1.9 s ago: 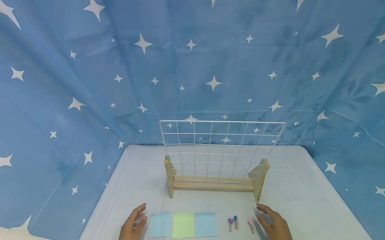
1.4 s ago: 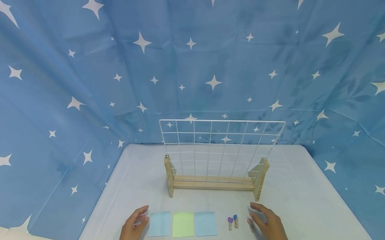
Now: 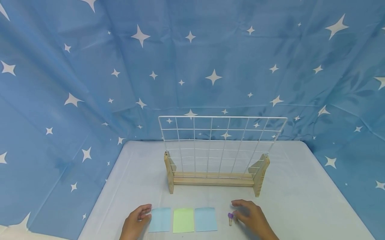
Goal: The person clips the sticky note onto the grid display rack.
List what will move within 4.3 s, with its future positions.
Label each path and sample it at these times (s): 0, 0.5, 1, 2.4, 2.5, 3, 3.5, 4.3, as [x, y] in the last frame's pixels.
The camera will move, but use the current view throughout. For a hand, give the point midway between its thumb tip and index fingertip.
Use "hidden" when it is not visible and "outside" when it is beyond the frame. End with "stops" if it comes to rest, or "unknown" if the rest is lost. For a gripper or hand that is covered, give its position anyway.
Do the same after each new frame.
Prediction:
light blue sticky note: [160, 219] [160, 219] [160, 219] [159, 214] [159, 212] [160, 207] [163, 206] [165, 205]
wooden clip with purple heart: [230, 219] [230, 219] [230, 219] [232, 201] [231, 201] [230, 196] [232, 189] [229, 183]
left hand: [154, 212] [155, 213] [156, 214] [151, 209] [151, 208] [151, 204] [153, 202] [157, 198]
right hand: [235, 210] [230, 214] [231, 217] [235, 204] [235, 203] [234, 196] [234, 186] [232, 180]

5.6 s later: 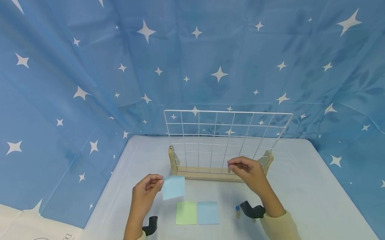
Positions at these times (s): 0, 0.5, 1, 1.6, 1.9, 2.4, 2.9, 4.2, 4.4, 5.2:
light blue sticky note: [174, 187] [175, 183] [178, 178] [180, 175] [181, 173] [182, 169] [182, 166] [188, 158] [189, 157] [191, 151]
wooden clip with purple heart: [229, 168] [228, 164] [227, 162] [222, 160] [219, 159] [215, 158] [214, 157] [212, 150] [212, 149] [212, 145]
left hand: [166, 180] [167, 175] [169, 170] [172, 166] [173, 164] [174, 160] [174, 157] [181, 148] [182, 147] [184, 142]
right hand: [232, 167] [231, 163] [229, 161] [225, 158] [222, 158] [219, 156] [217, 155] [216, 148] [216, 147] [216, 143]

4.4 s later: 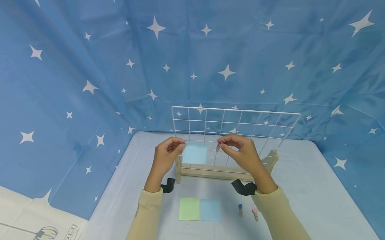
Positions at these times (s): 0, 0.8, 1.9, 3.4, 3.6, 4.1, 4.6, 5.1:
light blue sticky note: [195, 154] [197, 149] [197, 143] [198, 137] [197, 136] [196, 135] [196, 133] [196, 131]
wooden clip with purple heart: [218, 147] [218, 143] [217, 135] [210, 126] [209, 125] [206, 124] [204, 122] [203, 120]
left hand: [188, 144] [190, 139] [189, 134] [190, 128] [190, 128] [189, 126] [189, 124] [188, 122]
right hand: [222, 145] [222, 141] [222, 132] [216, 122] [215, 122] [212, 122] [209, 121] [207, 119]

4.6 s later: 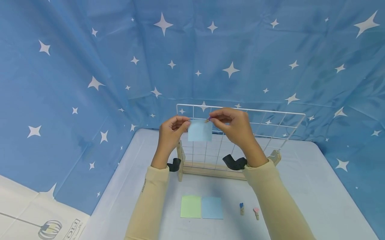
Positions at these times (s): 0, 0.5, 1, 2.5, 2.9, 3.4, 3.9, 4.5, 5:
left hand: [193, 121] [192, 120] [193, 119] [192, 121] [190, 126] [189, 132] [188, 141] [192, 151] [191, 156]
right hand: [213, 118] [212, 117] [210, 115] [210, 114] [213, 117] [219, 129] [228, 139] [236, 148] [241, 154]

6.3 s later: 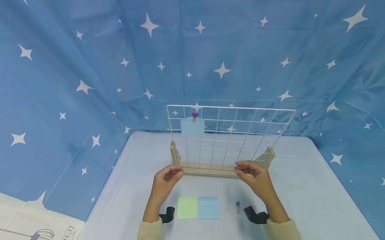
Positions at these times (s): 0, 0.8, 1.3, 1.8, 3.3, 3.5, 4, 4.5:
wooden clip with blue top: [238, 207] [238, 207] [238, 207] [238, 207] [238, 206] [239, 206] [240, 202] [241, 196]
left hand: [185, 172] [186, 180] [184, 184] [184, 188] [183, 198] [183, 198] [179, 195] [178, 191]
right hand: [239, 169] [241, 178] [244, 183] [244, 188] [240, 203] [241, 205] [243, 204] [245, 196]

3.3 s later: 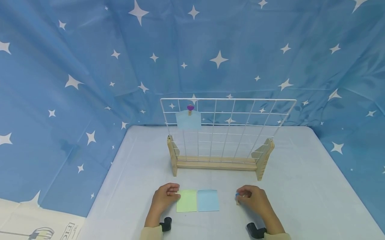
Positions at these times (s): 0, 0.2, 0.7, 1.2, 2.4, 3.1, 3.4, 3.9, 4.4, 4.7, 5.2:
light green sticky note: [187, 201] [187, 201] [184, 199] [183, 195] [188, 186] [193, 180] [196, 179] [200, 173] [204, 169] [206, 166] [208, 160]
wooden clip with blue top: [238, 199] [238, 199] [240, 195] [240, 189] [244, 177] [245, 172] [246, 168] [245, 162] [244, 157] [244, 154] [245, 151]
left hand: [182, 192] [182, 192] [178, 190] [177, 185] [181, 177] [186, 174] [189, 171] [192, 166] [197, 160] [198, 157] [201, 151]
right hand: [240, 196] [240, 198] [243, 197] [244, 188] [247, 177] [248, 172] [249, 168] [248, 163] [247, 158] [248, 155] [248, 150]

